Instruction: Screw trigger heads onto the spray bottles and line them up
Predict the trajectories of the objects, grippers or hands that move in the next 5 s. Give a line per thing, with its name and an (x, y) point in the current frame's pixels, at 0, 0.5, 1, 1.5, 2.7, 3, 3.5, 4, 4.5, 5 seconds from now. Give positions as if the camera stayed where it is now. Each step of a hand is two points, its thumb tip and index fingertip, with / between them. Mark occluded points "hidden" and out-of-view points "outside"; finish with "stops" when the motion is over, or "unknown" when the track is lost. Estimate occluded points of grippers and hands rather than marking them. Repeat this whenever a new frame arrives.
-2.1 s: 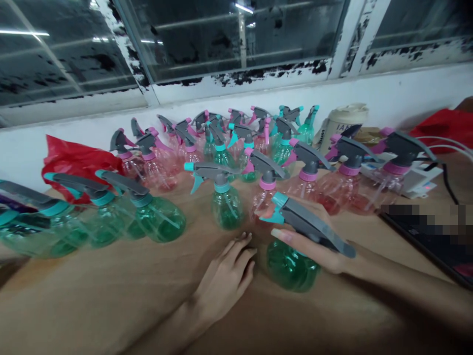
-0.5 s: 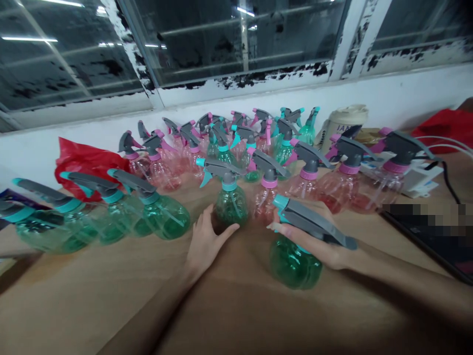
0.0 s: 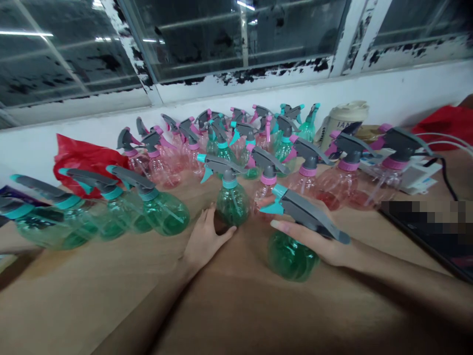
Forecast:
left hand: (233, 227)/(222, 207) (232, 229)/(217, 200) (227, 235)/(223, 225) (257, 262)/(262, 245) (271, 285)/(266, 240) (271, 286)/(265, 238) (269, 278)/(263, 235) (266, 273)/(264, 236) unknown
right hand: (277, 227)/(265, 210) (274, 223)/(264, 213) (274, 218)/(274, 223) (275, 221)/(266, 207) (276, 221)/(277, 222) (277, 221)/(268, 208) (276, 222)/(265, 206) (277, 221)/(265, 213) (278, 221)/(276, 220) (279, 224)/(272, 216)

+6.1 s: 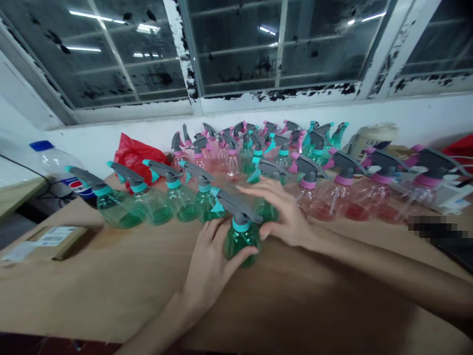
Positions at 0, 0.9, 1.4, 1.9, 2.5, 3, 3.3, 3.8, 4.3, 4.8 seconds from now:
green spray bottle with grey trigger head: (241, 232) (241, 205) (240, 200) (238, 198) (238, 193) stops
green spray bottle with grey trigger head: (269, 195) (279, 190) (301, 221) (320, 232) (315, 231) (310, 231) (317, 236) (334, 253) (351, 248) (349, 249)
left hand: (254, 246)/(239, 222) (247, 216)/(231, 198) (249, 209)/(233, 193) (247, 215)/(227, 189) (258, 234)/(254, 219) (259, 227)/(256, 211) (281, 238)/(279, 223) (360, 301)/(332, 234) (329, 302)/(318, 234) (302, 251)/(300, 233)
right hand: (255, 242)/(239, 195) (266, 163)/(279, 169) (286, 183)/(309, 189) (314, 209)/(332, 208) (346, 234)/(327, 194) (327, 237)/(315, 220) (333, 243)/(324, 220) (358, 256)/(343, 220) (355, 224)/(344, 216) (355, 219)/(350, 226)

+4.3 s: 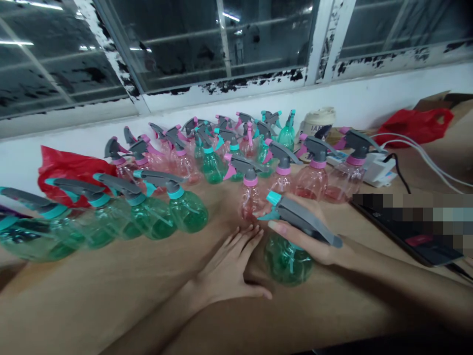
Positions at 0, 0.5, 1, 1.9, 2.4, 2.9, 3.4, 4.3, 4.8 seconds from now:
green spray bottle with grey trigger head: (290, 244) (284, 239) (269, 231) (272, 233) stops
left hand: (271, 303)/(265, 233) (249, 254)/(247, 235) (235, 235)/(239, 227) (238, 239)/(237, 220) stops
right hand: (272, 228)/(265, 219) (270, 224)/(271, 229) (255, 221)/(244, 206) (257, 217)/(261, 224) (258, 222)/(247, 208) (256, 223)/(249, 216) (256, 223)/(260, 224) (256, 222)/(247, 212) (256, 223)/(257, 222)

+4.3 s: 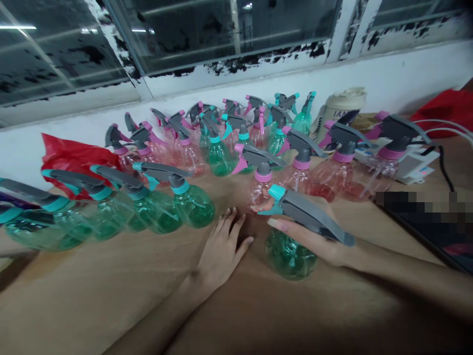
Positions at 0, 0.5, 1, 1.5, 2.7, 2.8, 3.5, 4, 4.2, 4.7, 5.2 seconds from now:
green spray bottle with grey trigger head: (293, 238) (295, 238) (295, 235) (294, 236) (294, 244) (285, 241) (259, 232) (223, 205) (224, 202) (225, 191) (226, 187)
left hand: (251, 237)/(245, 216) (250, 237)/(245, 216) (250, 237)/(245, 217) (250, 238)/(245, 218) (251, 239)/(246, 219) (251, 240)/(245, 221) (223, 273)/(224, 248) (197, 263)/(202, 246) (197, 247)/(203, 233) (202, 238)/(207, 226) (206, 234)/(211, 222)
right hand: (272, 225)/(261, 212) (272, 227)/(273, 225) (273, 227)/(265, 216) (273, 226)/(262, 207) (278, 245)/(265, 222) unknown

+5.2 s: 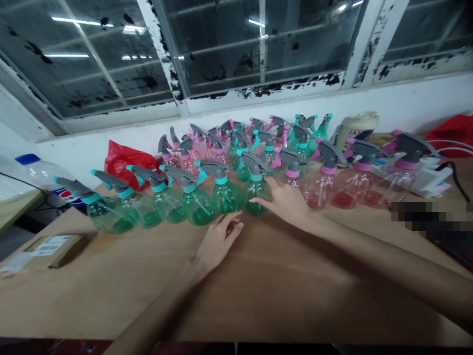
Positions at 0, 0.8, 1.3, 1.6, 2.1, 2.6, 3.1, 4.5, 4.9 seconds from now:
pink spray bottle with grey trigger head: (292, 179) (292, 179) (288, 178) (293, 185) (324, 220) (348, 248) (354, 243) (323, 216) (322, 214)
left hand: (240, 224)/(243, 215) (262, 220)/(264, 212) (264, 194)/(242, 182) (265, 192)/(237, 183) (305, 236)/(279, 204) (360, 290)/(338, 233) (371, 289)/(338, 228) (298, 249)/(291, 223) (298, 248)/(292, 223)
right hand: (254, 198)/(264, 178) (310, 163)/(310, 157) (289, 156)/(292, 155) (296, 162)/(301, 165) (331, 198)/(339, 201) (372, 256)/(356, 209) (355, 221)/(348, 206) (309, 198)/(309, 193) (309, 195)/(313, 197)

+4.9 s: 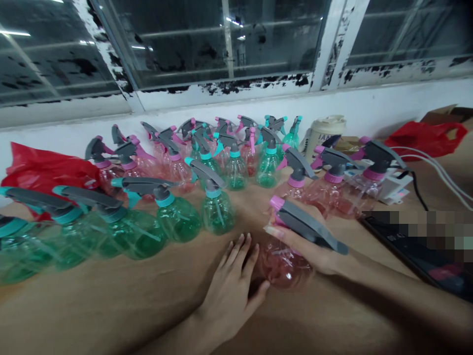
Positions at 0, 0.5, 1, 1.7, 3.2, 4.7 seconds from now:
right hand: (268, 231)/(275, 230) (272, 233)/(266, 201) (273, 231)/(261, 224) (273, 237)/(271, 239) (275, 237)/(267, 227) (275, 233)/(270, 232)

